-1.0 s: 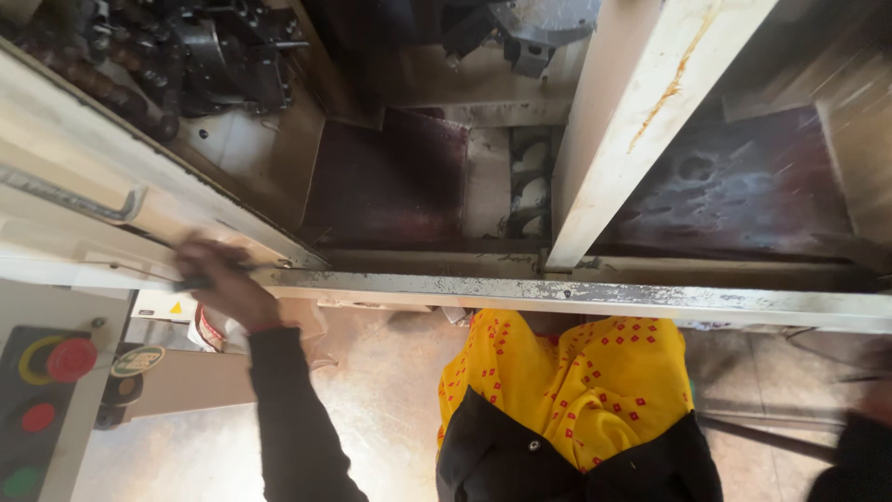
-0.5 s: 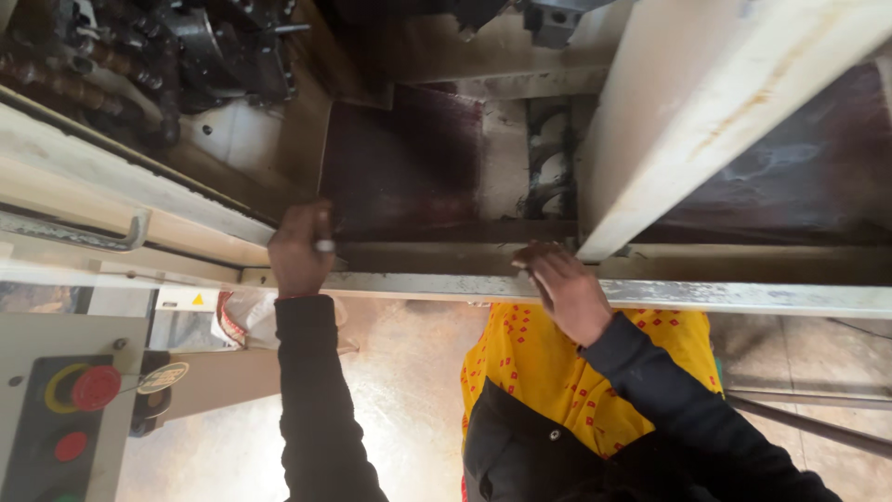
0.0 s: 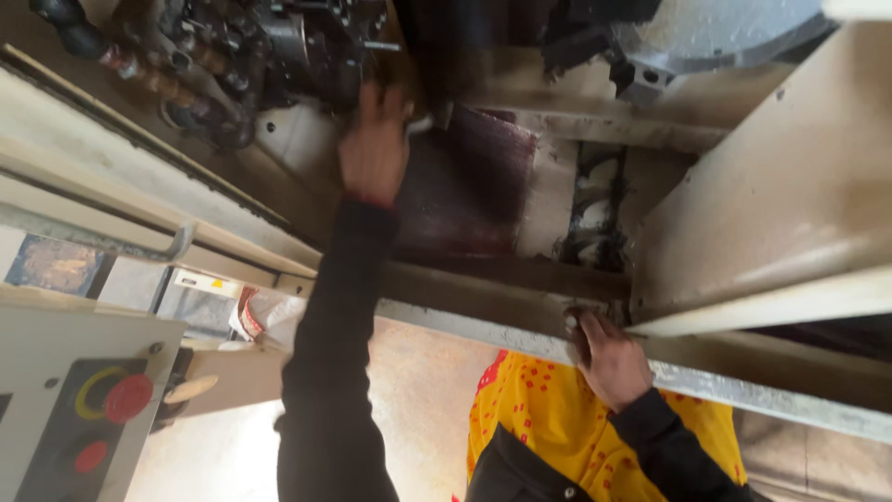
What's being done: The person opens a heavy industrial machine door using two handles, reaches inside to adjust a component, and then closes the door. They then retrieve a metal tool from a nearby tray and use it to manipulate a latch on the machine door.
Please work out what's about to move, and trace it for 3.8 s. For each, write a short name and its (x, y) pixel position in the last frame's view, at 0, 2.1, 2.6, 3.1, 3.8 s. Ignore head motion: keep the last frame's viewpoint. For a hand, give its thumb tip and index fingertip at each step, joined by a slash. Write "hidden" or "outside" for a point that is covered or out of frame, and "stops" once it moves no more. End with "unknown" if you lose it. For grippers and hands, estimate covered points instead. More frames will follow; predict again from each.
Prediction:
short steel rod: (418, 125) (483, 305) (483, 304) (469, 285) (875, 386)
slim metal pin: (381, 46) (456, 264) (453, 261) (455, 262) (834, 395)
left hand: (404, 118)/(398, 87) (477, 293)/(474, 268) (479, 286)/(475, 269) (467, 282)/(467, 257) (794, 406)/(786, 357)

